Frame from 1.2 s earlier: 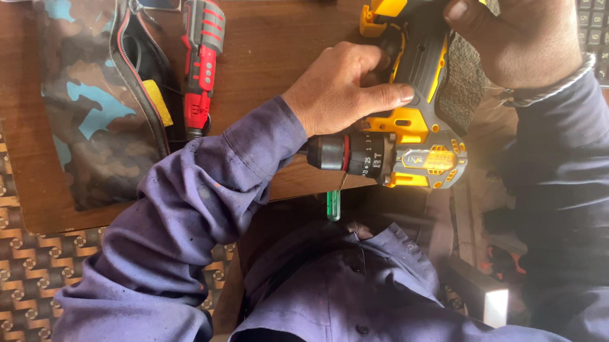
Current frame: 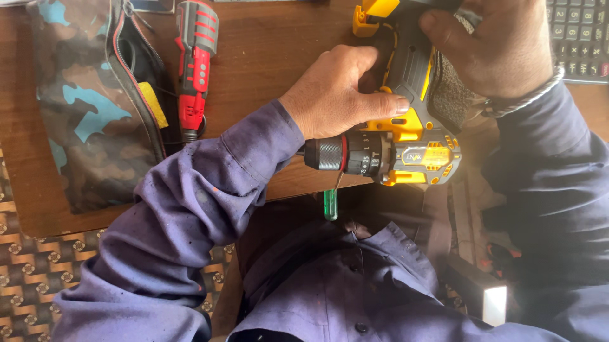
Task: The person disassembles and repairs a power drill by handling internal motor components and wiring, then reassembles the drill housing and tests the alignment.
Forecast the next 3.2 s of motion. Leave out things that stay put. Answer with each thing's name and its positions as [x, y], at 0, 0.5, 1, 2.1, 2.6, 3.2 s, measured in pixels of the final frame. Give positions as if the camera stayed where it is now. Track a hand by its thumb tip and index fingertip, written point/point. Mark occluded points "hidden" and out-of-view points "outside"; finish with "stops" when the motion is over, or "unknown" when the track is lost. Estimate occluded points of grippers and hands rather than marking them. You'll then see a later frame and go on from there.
yellow and black cordless drill: [409, 112] [404, 113] [407, 115] [398, 114] [398, 121] [398, 122]
left hand: [404, 107]/[367, 96] [399, 110]/[370, 102] [405, 109]/[376, 106] [395, 104]/[362, 96] [402, 107]/[376, 95] [407, 115]/[390, 101]
right hand: [441, 31]/[440, 12] [444, 27]/[445, 12] [438, 27]/[440, 10] [434, 52]/[459, 15] [391, 184]/[408, 138] [390, 185]/[423, 127]

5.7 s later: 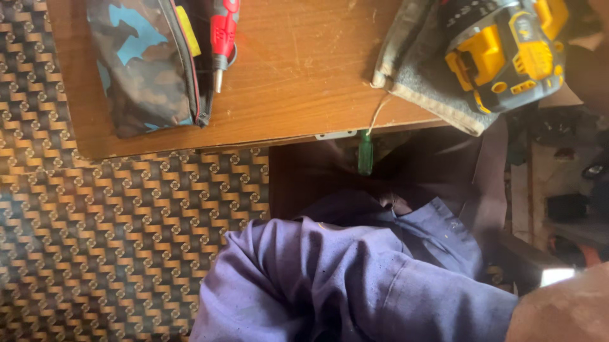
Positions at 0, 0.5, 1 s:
left hand: outside/[592, 330] [570, 313]/[565, 298] [375, 261]/[388, 244]

